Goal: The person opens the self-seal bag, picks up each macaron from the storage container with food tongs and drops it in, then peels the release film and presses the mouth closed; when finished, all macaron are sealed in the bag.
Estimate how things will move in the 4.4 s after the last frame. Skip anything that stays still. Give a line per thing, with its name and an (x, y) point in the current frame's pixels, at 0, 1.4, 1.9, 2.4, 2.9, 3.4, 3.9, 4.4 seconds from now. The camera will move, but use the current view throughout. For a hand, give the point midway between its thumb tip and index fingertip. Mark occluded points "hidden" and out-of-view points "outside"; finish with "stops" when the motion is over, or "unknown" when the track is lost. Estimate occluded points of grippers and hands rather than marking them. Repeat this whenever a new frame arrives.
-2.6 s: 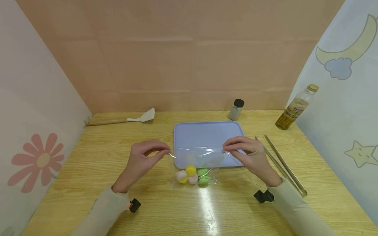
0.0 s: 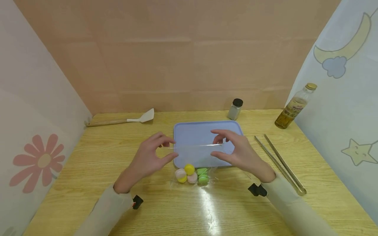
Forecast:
clear self-seal bag of macarons: (195, 166) (194, 167) (194, 167) (194, 167) (193, 170) (169, 174) (142, 173) hidden
left hand: (179, 152) (176, 155) (169, 155) (168, 158) (166, 164) (136, 167) (107, 163) unknown
right hand: (215, 145) (208, 153) (217, 153) (222, 152) (226, 155) (205, 164) (174, 159) unknown

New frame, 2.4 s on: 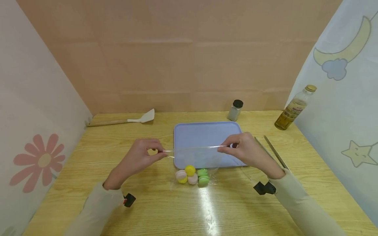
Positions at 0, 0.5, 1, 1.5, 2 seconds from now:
clear self-seal bag of macarons: (194, 168) (194, 170) (170, 174) (143, 173) hidden
left hand: (169, 158) (167, 164) (138, 167) (108, 163) unknown
right hand: (223, 153) (226, 156) (206, 164) (174, 159) unknown

